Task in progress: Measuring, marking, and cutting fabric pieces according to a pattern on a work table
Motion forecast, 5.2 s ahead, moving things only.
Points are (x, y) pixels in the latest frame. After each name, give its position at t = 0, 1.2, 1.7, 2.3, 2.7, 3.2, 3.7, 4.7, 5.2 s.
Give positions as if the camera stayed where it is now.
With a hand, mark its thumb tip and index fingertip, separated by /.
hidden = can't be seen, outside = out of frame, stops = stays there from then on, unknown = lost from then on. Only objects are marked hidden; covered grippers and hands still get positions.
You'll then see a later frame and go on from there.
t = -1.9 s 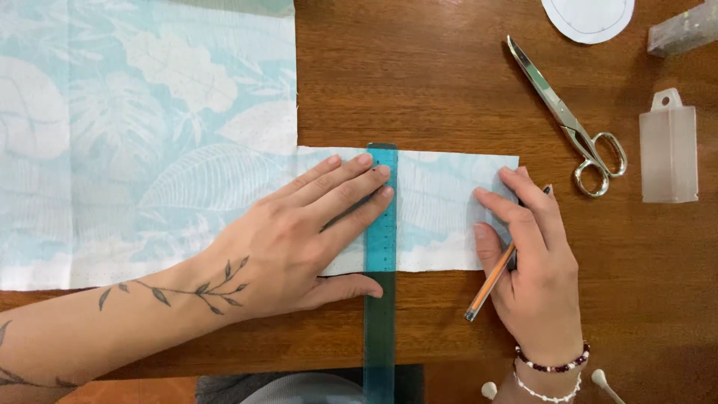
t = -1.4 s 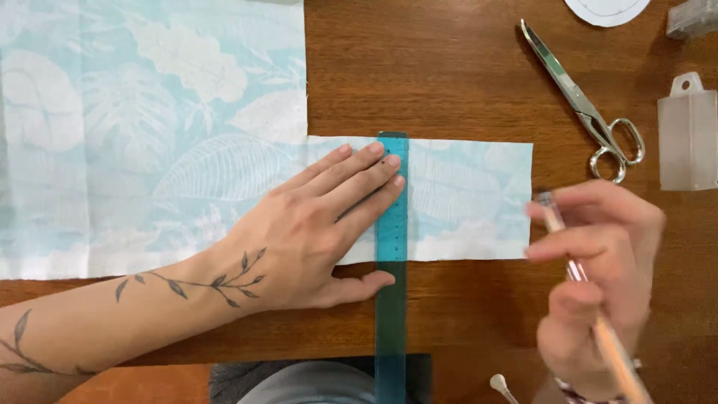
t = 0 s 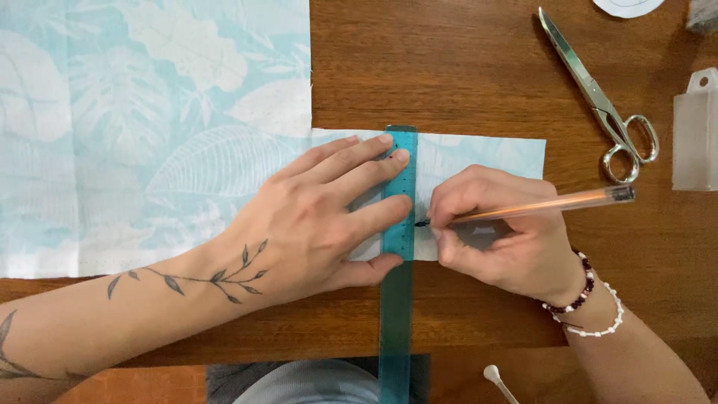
blue transparent ruler: (396, 281) (397, 283) (397, 280) (396, 281) (398, 286) (459, 303) (542, 297) (558, 280) (555, 275)
orange ballpoint pen: (525, 209) (529, 203) (533, 204) (531, 213) (526, 208) outside outside outside (695, 238)
left hand: (400, 254)/(397, 207) (402, 260)/(395, 212) (401, 258)/(393, 212) (399, 257)/(392, 212) (404, 263)/(396, 212) (464, 270)/(466, 217) (560, 266)/(547, 200) (563, 258)/(555, 195) (558, 254)/(552, 194)
right hand: (437, 226)/(441, 230) (438, 220)/(440, 222) (436, 226)/(442, 227) (438, 230)/(442, 232) (441, 228)/(447, 229) outside (676, 193)/(680, 189) (631, 211)/(644, 205) (580, 231)/(587, 236)

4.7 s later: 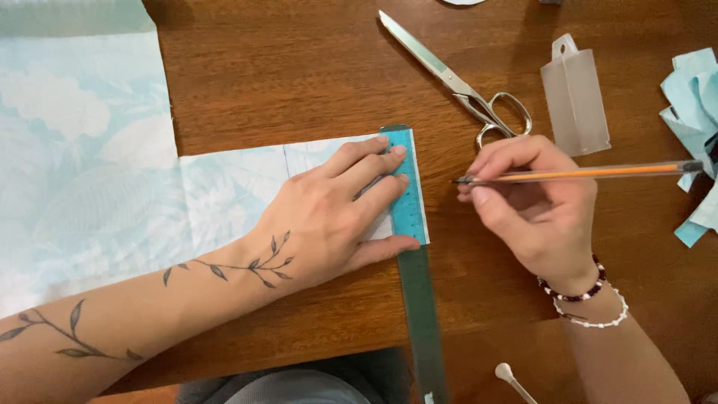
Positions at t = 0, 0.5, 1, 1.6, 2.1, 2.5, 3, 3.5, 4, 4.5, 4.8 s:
blue transparent ruler: (415, 267) (413, 262) (413, 265) (427, 281) (358, 277) (301, 292) (290, 283) (307, 273) (313, 267) (318, 263) (320, 262)
orange ballpoint pen: (578, 173) (531, 206) (531, 210) (561, 257) (482, 338) (439, 352) (430, 335) (443, 322) (446, 306) stops
left hand: (419, 244)/(401, 184) (419, 241)/(398, 184) (419, 241)/(397, 185) (406, 249)/(378, 191) (252, 310)/(208, 248) (190, 357)/(137, 264) (310, 350)/(244, 249) (349, 356)/(307, 292) (360, 362)/(308, 296) (358, 357)/(309, 291) (356, 357)/(311, 290)
right hand: (475, 188)/(484, 180) (439, 215)/(440, 219) (439, 216)/(439, 220) (483, 200)/(464, 213) (441, 305)/(426, 278) (413, 306)/(387, 285) (400, 291)/(376, 276) (422, 279)/(394, 266) (424, 256)/(406, 248) (429, 250)/(416, 244) (431, 248)/(420, 242)

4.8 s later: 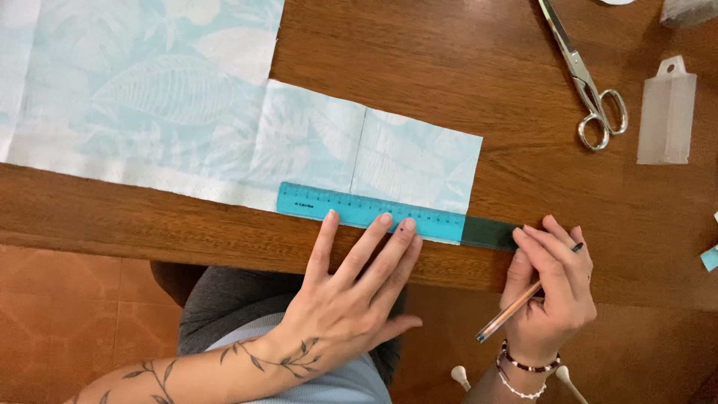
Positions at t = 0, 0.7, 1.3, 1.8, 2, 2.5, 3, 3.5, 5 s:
blue transparent ruler: (418, 222) (418, 223) (419, 222) (419, 222) (420, 223) (422, 224) (418, 226) (417, 226) (444, 217)
orange ballpoint pen: (530, 293) (528, 297) (527, 296) (528, 296) (530, 296) (567, 338) (464, 242) (426, 231) (522, 268)
left hand: (419, 317)/(420, 240) (420, 313)/(419, 240) (416, 311)/(419, 240) (414, 311)/(420, 240) (414, 311)/(420, 240) (406, 310)/(420, 240) (402, 292)/(415, 244) (383, 284)/(408, 249) (419, 324)/(447, 274)
right hand: (528, 244)/(519, 235) (537, 244)/(511, 242) (536, 243)/(511, 243) (536, 247)/(511, 245) (532, 248)/(513, 244) (566, 299)/(553, 263) (427, 230)/(454, 230) (393, 221)/(404, 220) (500, 253)/(484, 242)

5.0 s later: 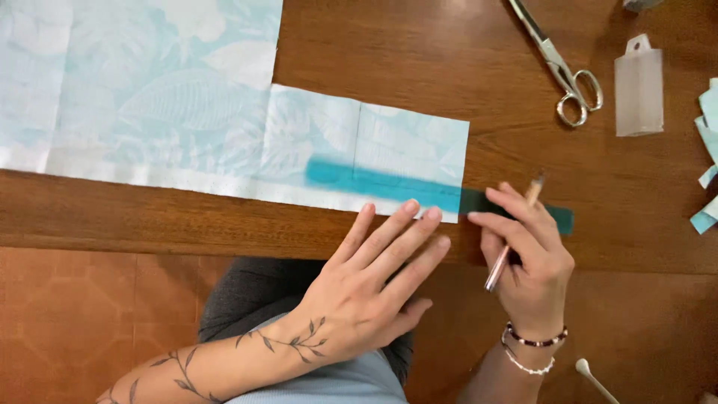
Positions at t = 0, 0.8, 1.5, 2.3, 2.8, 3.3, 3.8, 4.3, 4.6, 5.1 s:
blue transparent ruler: (440, 196) (539, 113) stops
orange ballpoint pen: (514, 233) (557, 192) (592, 159) stops
metal scissors: (554, 59) (554, 59) (554, 59) (554, 59) (554, 59) (557, 64) (455, 283) (387, 308) (374, 281) (383, 281)
large light blue leaf-print fabric: (151, 73) (151, 73) (129, 19) (121, 27) (126, 12) (108, 6) outside outside outside outside
left hand: (423, 294)/(444, 240) (375, 155)/(387, 113) (433, 129)/(430, 133) (421, 121)/(426, 128) (402, 140)/(474, 70) (403, 138)/(419, 157) (420, 162)/(432, 175) (446, 166)/(467, 169) stops
right hand: (492, 222)/(477, 214) (589, 166)/(603, 145) (454, 192)/(491, 180) (415, 188)/(395, 170) (616, 160)/(626, 142) (578, 108)/(582, 89) (415, 313)/(429, 308) (368, 368)/(379, 359) (340, 333)/(359, 338) (334, 339)/(367, 350)

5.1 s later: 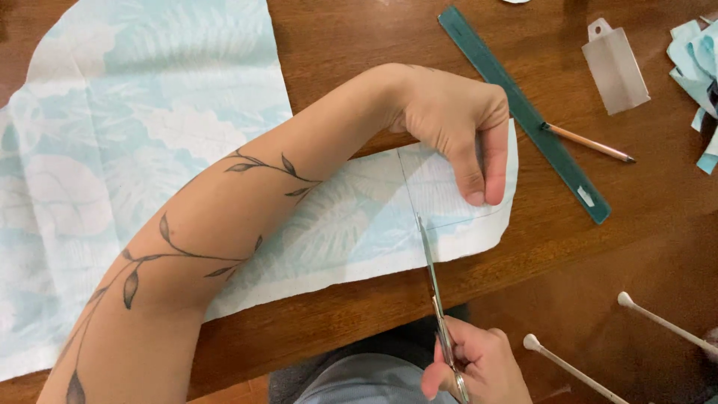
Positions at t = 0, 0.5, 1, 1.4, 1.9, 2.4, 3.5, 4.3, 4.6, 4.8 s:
metal scissors: (439, 307) (439, 305) (437, 291) (435, 273) (433, 270) (433, 255) (428, 247) (441, 269) (515, 288) (528, 303)
large light blue leaf-print fabric: (157, 151) (163, 153) (153, 153) (145, 158) (145, 155) (143, 160) (169, 196) stops
small light blue fabric square: hidden hidden hidden hidden hidden hidden (487, 218) (598, 235) (666, 97) (597, 102)
left hand: (474, 207)/(495, 200) (474, 207)/(494, 201) (480, 213)/(501, 208) (483, 215)/(505, 210) (487, 215)/(507, 210) (491, 222)/(511, 219) (501, 225)/(517, 218) (595, 252)/(622, 248) (676, 130)/(713, 90) (597, 141)/(650, 66)
right hand: (413, 375)/(446, 375) (414, 356)/(450, 368) (412, 360)/(443, 353) (409, 336)/(443, 336) (405, 318)/(430, 341) (414, 309)/(425, 327) (401, 294)/(404, 309) (403, 296)/(454, 319) (527, 371)/(468, 322) outside/(460, 314)

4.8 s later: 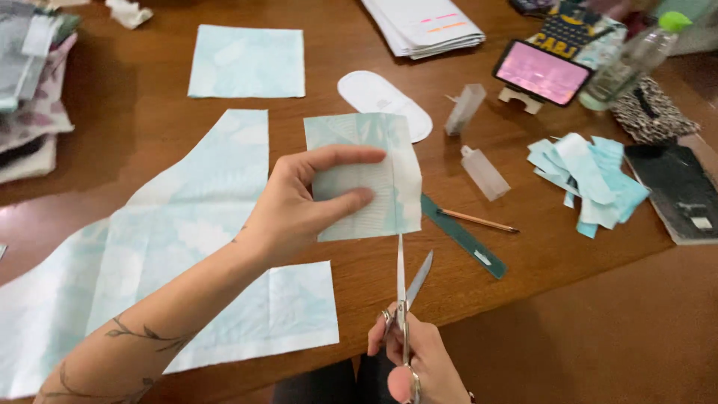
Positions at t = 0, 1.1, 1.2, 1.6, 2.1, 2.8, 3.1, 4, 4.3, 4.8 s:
metal scissors: (403, 314) (397, 303) (396, 300) (400, 295) (401, 296) (401, 296) (400, 295) (402, 286) (403, 281) (398, 293)
small light blue fabric square: (365, 177) (359, 210) (357, 209) (361, 205) (366, 205) (357, 200) (356, 201) (370, 211) (365, 208) (367, 215)
left hand: (369, 193)/(384, 162) (358, 222)/(382, 193) (356, 221)/(381, 191) (359, 219)/(383, 191) (360, 221)/(384, 189) (358, 215)/(377, 178) (358, 216)/(376, 178) (366, 230)/(389, 195) (365, 227)/(388, 192) (367, 221)/(384, 193)
right hand: (409, 376)/(377, 345) (381, 378)/(380, 345) (379, 377)/(381, 344) (384, 367)/(387, 345) (388, 368)/(389, 347) (380, 354)/(397, 353) (373, 351)/(402, 350) (382, 342)/(394, 344) (379, 332)/(399, 346) (377, 346)/(388, 343)

